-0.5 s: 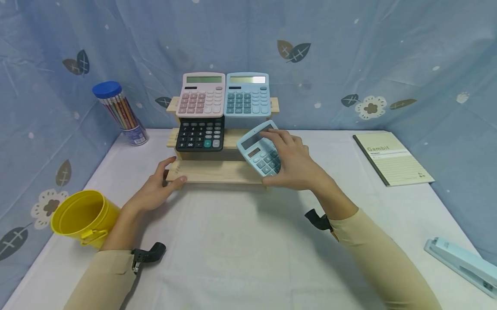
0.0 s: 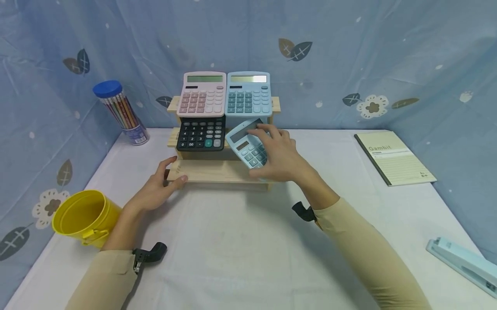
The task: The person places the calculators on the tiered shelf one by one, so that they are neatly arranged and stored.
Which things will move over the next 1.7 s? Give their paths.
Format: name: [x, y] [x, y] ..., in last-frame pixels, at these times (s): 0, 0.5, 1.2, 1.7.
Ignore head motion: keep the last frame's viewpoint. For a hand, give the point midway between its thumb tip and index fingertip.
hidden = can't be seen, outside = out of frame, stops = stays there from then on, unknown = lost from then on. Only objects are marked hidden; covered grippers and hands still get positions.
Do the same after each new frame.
light blue calculator: [251, 145] [247, 140] [246, 137] [244, 133]
right hand: [250, 151] [245, 142] [244, 142] [242, 138]

